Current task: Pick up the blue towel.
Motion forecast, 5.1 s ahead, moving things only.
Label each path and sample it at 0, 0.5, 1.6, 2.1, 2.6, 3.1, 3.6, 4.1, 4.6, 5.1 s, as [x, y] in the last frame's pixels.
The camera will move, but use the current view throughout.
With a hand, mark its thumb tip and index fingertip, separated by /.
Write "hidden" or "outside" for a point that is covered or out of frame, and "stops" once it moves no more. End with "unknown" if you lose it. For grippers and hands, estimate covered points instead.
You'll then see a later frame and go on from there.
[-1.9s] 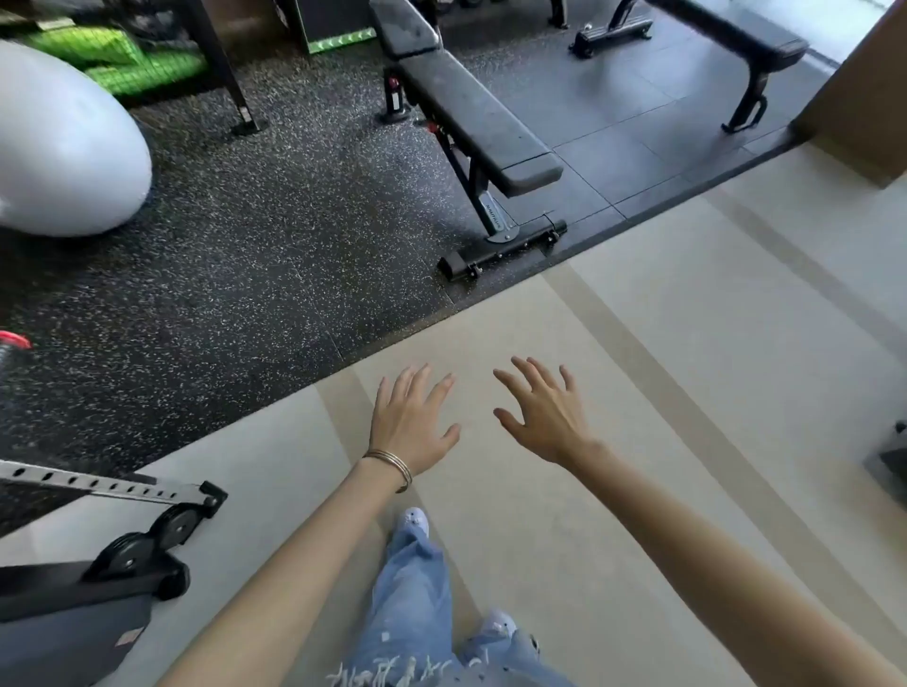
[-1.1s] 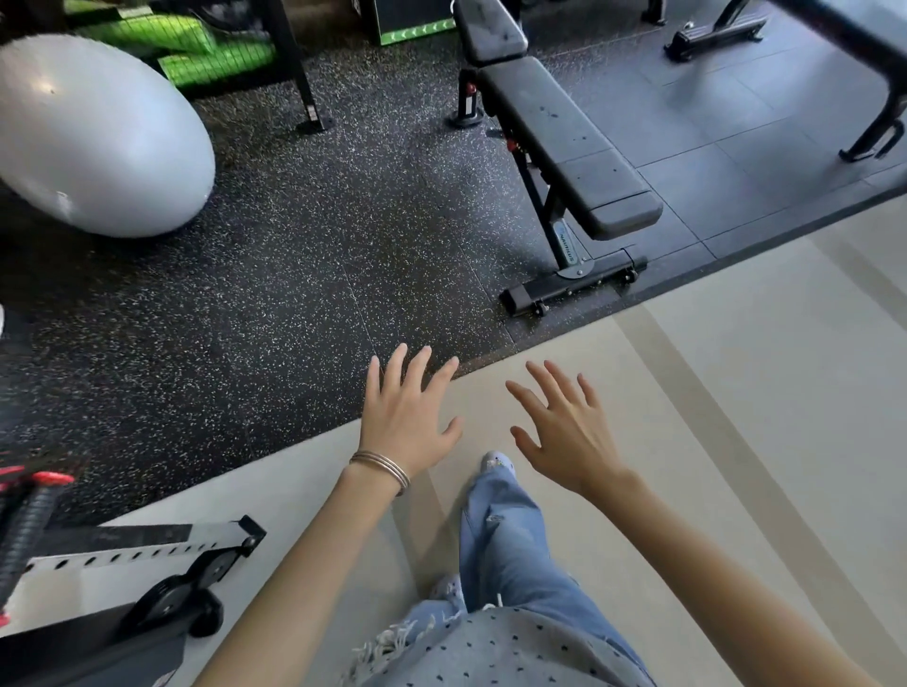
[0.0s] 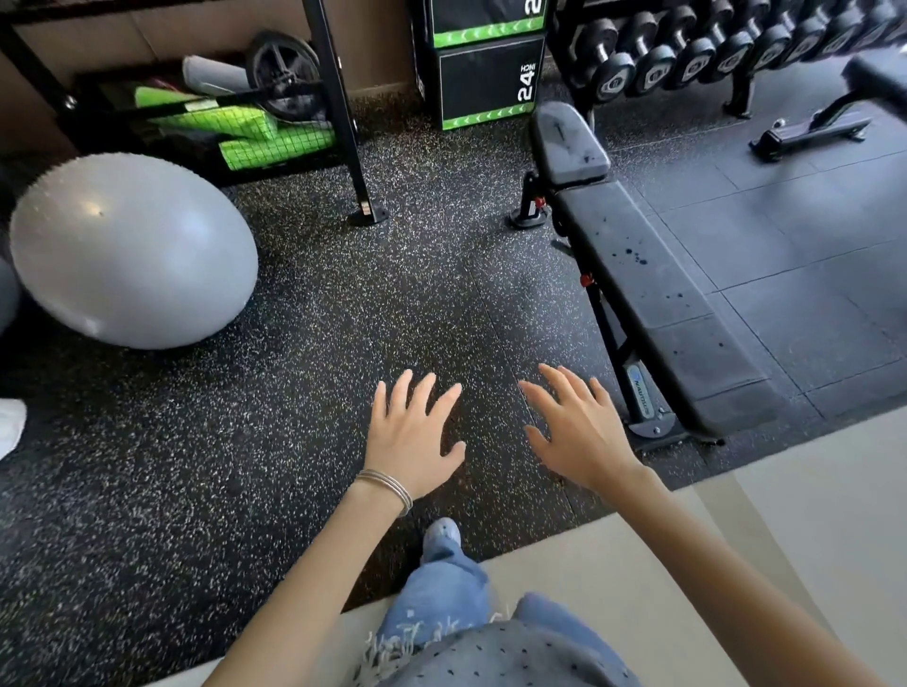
left hand: [464, 432]/[456, 372] [444, 280]/[438, 239] [435, 56]/[435, 33] [445, 17]/outside outside outside outside outside outside outside
right hand: [526, 424]/[523, 377] [490, 281]/[487, 243] [468, 64]/[467, 42] [472, 24]/[472, 9] outside outside outside outside outside outside

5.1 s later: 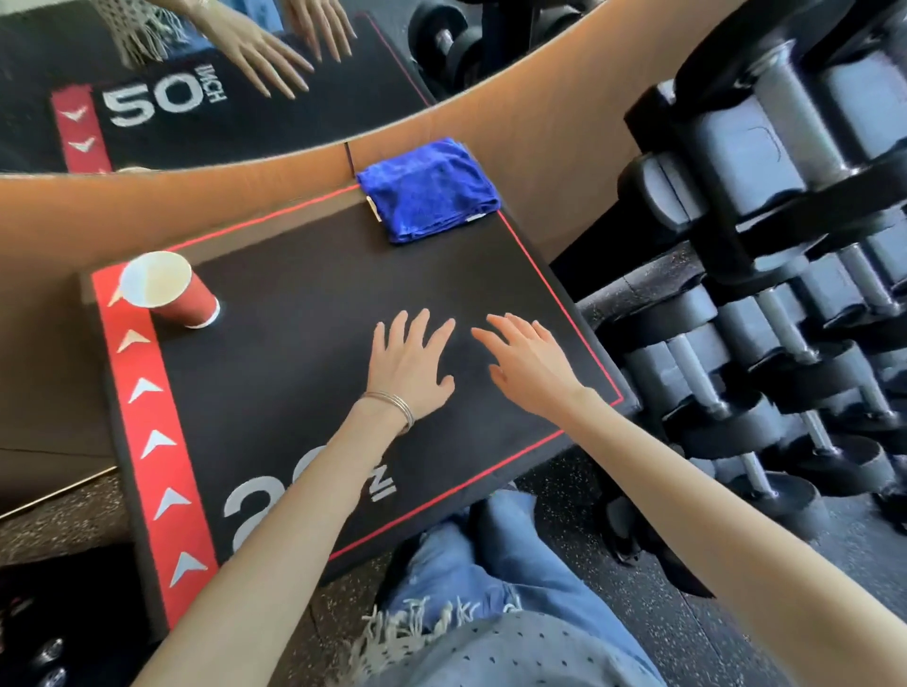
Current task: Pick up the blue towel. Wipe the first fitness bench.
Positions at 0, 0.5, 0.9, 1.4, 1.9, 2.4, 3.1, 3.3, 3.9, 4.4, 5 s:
blue towel: [429, 190] [429, 190] [425, 182] [434, 200] [473, 317] [477, 354] [494, 365] [508, 377] outside outside outside
left hand: [451, 371]/[447, 311] [426, 280]/[423, 233] [409, 246]/[410, 206] [409, 246]/[419, 232] [444, 409]/[455, 396] [412, 421]/[424, 389] [399, 435]/[414, 396] [423, 441]/[434, 387] [589, 669]/[644, 621] outside outside
right hand: [492, 362]/[478, 321] [485, 265]/[464, 227] [467, 223]/[445, 197] [486, 243]/[468, 236] [531, 356]/[506, 354] [468, 376]/[466, 333] [462, 397]/[466, 366] [488, 404]/[487, 382] outside outside outside

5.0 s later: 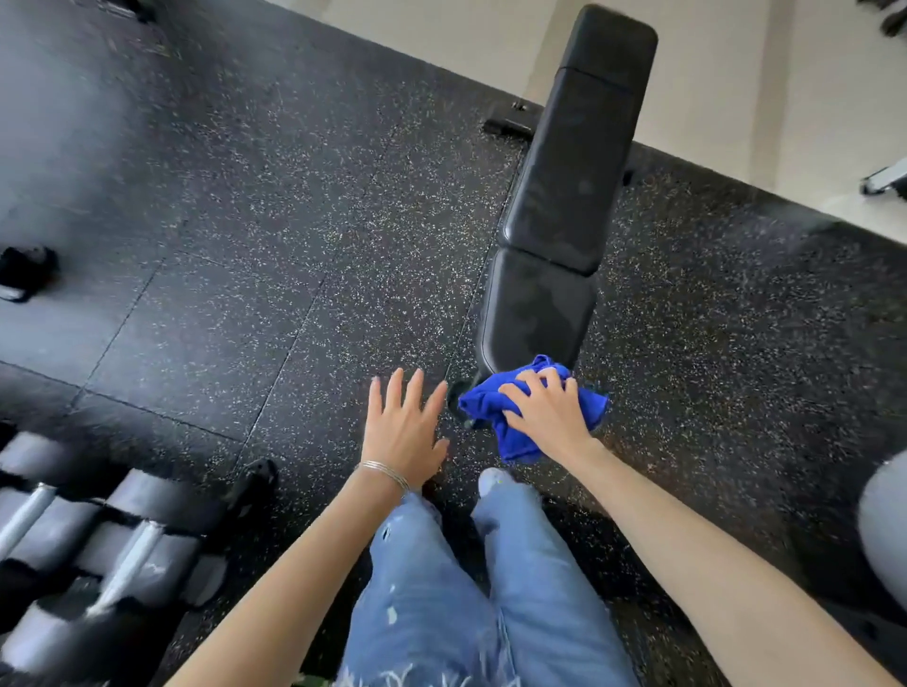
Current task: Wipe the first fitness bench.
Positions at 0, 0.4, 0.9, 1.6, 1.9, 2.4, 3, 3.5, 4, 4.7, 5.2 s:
blue towel: [530, 405] [548, 365] [520, 355] [513, 350] [515, 315] [542, 271] [526, 262] [577, 302] [558, 364] [510, 356] [552, 351]
left hand: [449, 432]/[442, 372] [486, 402]/[480, 356] [478, 375]/[458, 334] [478, 372]/[454, 326] [491, 348]/[472, 312] [513, 350]/[482, 313] [514, 352]/[482, 315] [515, 352]/[484, 314] [494, 373]/[489, 323] [469, 385]/[458, 337] [494, 359]/[476, 320]
right hand: [518, 430]/[521, 406] [531, 362]/[536, 348] [505, 374]/[503, 358] [502, 370]/[495, 361] [501, 328]/[492, 320] [532, 276]/[530, 264] [519, 266]/[508, 254] [565, 303]/[570, 292] [549, 367]/[553, 348] [493, 381]/[487, 357] [541, 368]/[542, 347]

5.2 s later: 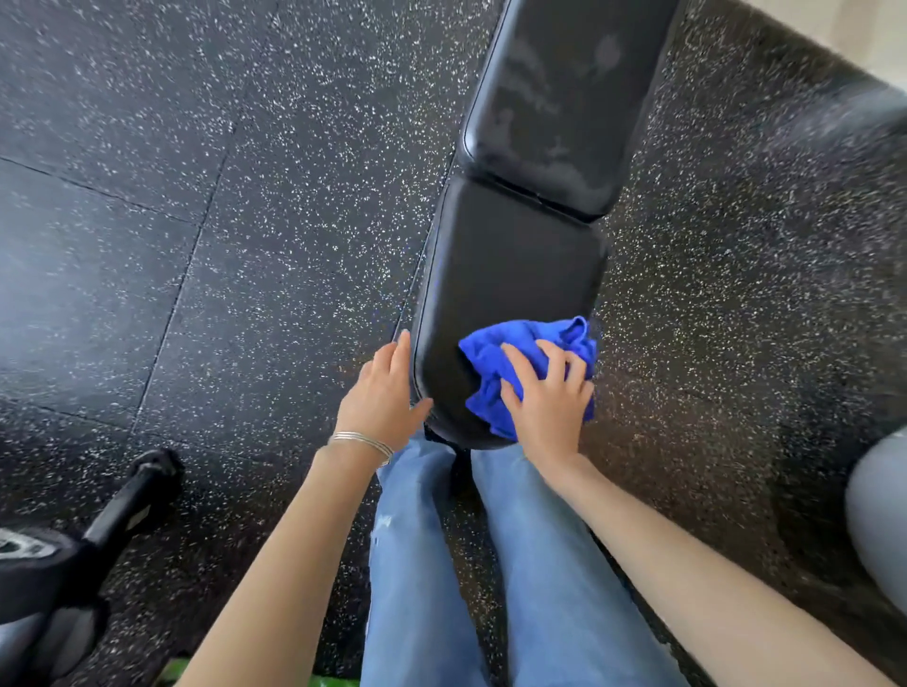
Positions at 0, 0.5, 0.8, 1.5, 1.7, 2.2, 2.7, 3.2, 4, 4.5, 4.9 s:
blue towel: [527, 370] [575, 234] [562, 261] [612, 253] [598, 187] [513, 129] [549, 129] [527, 142] [619, 169] [586, 125] [548, 31]
left hand: [429, 394]/[402, 325] [483, 329]/[431, 271] [493, 305]/[434, 259] [496, 293]/[431, 263] [488, 297]/[425, 263] [488, 229]/[426, 215] [504, 186]/[445, 173] [507, 196]/[445, 173] [517, 187]/[463, 157] [524, 181]/[473, 145] [515, 171]/[461, 140]
right hand: [508, 396]/[512, 362] [565, 230]/[561, 206] [545, 273]/[530, 245] [616, 262]/[590, 239] [601, 200]/[577, 179] [521, 158]/[494, 153] [562, 153]/[531, 156] [527, 173]/[505, 154] [627, 198]/[611, 190] [584, 144]/[563, 129] [526, 29]/[522, 10]

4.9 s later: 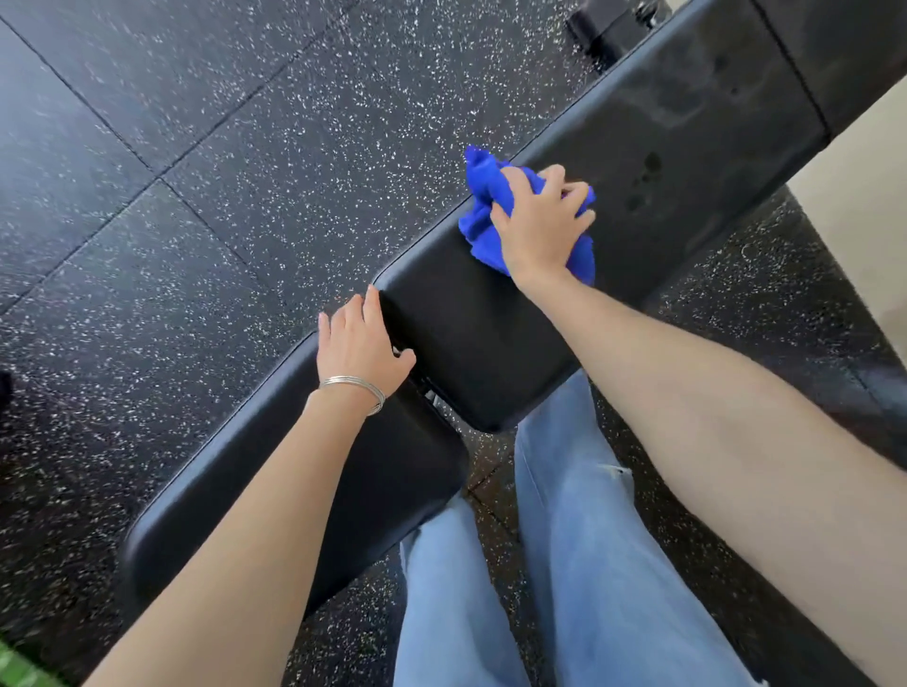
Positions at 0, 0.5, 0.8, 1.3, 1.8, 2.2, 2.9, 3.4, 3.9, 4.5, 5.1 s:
blue towel: [524, 220] [548, 164] [469, 209] [595, 273] [663, 279] [704, 243] [753, 110] [701, 90] [669, 98] [711, 106] [753, 169]
left hand: [406, 346]/[368, 283] [432, 311]/[382, 253] [442, 296]/[385, 246] [494, 260]/[435, 206] [521, 232]/[461, 180] [529, 226]/[473, 172] [556, 200]/[503, 151] [553, 199]/[501, 153] [549, 195]/[503, 152] [563, 174]/[521, 130] [617, 149]/[579, 88]
right hand: [500, 206]/[508, 183] [523, 172]/[512, 146] [446, 236]/[436, 208] [572, 282]/[580, 244] [645, 289]/[656, 247] [693, 248]/[677, 231] [739, 105]/[749, 69] [686, 102]/[667, 71] [664, 124]/[633, 106] [696, 113]/[687, 81] [745, 189]/[731, 154]

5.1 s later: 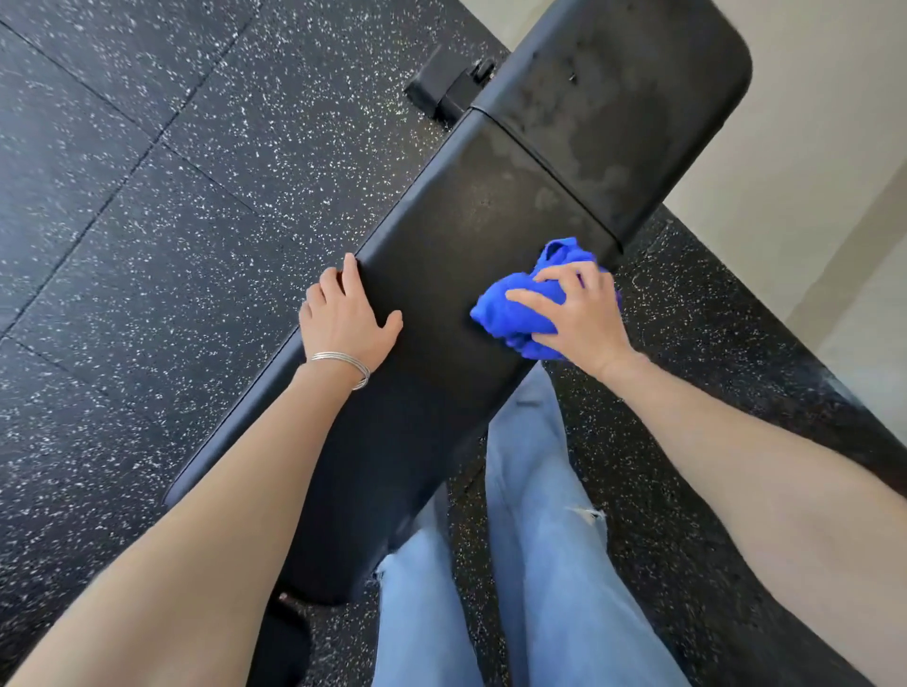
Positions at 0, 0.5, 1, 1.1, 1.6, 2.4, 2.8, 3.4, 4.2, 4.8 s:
blue towel: [541, 300] [580, 316] [562, 288] [593, 237] [521, 248] [502, 135] [456, 188] [543, 135] [525, 79] [629, 62]
left hand: [394, 310]/[342, 255] [403, 305]/[343, 255] [410, 294]/[342, 256] [413, 289]/[341, 255] [408, 284]/[341, 257] [390, 293]/[333, 262] [397, 281]/[339, 252] [453, 213]/[398, 181] [493, 157]/[441, 136] [526, 126]/[466, 94]
right hand: [541, 318]/[516, 291] [596, 309]/[551, 326] [570, 305]/[546, 282] [584, 251]/[566, 223] [530, 281]/[499, 264] [480, 149]/[473, 107] [462, 221]/[429, 197] [527, 164]/[508, 125] [498, 97]/[482, 68] [610, 110]/[597, 69]

